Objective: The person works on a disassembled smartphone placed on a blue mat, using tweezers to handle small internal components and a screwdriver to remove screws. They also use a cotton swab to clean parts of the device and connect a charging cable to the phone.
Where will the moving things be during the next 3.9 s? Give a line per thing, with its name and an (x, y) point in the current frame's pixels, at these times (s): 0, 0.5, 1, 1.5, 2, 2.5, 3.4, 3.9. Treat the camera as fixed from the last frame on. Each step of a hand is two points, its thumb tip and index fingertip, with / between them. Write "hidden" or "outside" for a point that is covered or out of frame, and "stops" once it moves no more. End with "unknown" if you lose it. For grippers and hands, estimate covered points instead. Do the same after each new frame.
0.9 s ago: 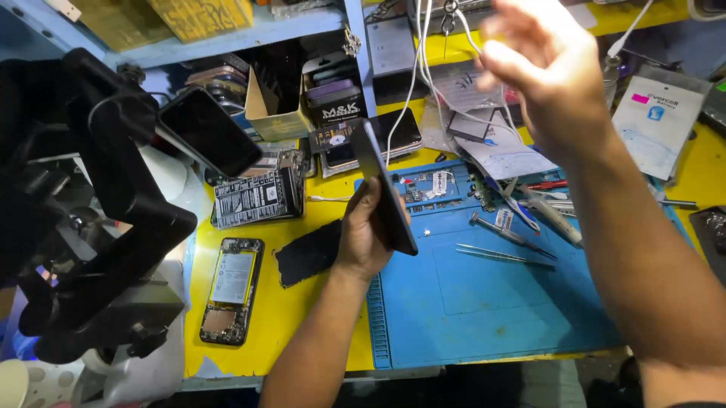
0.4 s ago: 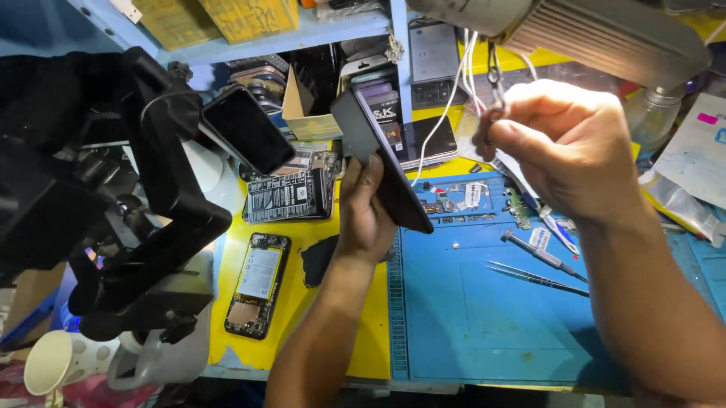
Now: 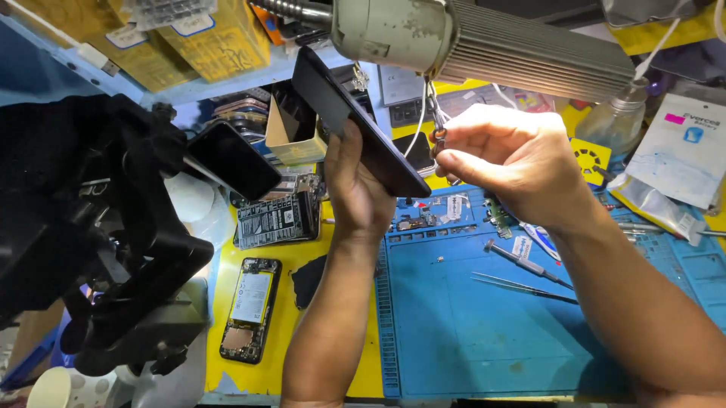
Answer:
black smartphone: (361, 122) (373, 128) (363, 127) (358, 128) (342, 126) (329, 129) (370, 218) (384, 231)
left hand: (351, 126)/(363, 98) (359, 129)/(382, 117) (351, 128)/(371, 107) (349, 129)/(368, 109) (337, 129)/(347, 108) (331, 137)/(314, 110) (386, 225)/(365, 204) (404, 246)/(397, 234)
right hand: (442, 164)/(442, 145) (435, 156)/(445, 136) (425, 156)/(440, 142) (424, 158)/(440, 146) (419, 162)/(430, 150) (426, 151)/(435, 152) (432, 245)/(427, 239) (450, 250)/(450, 251)

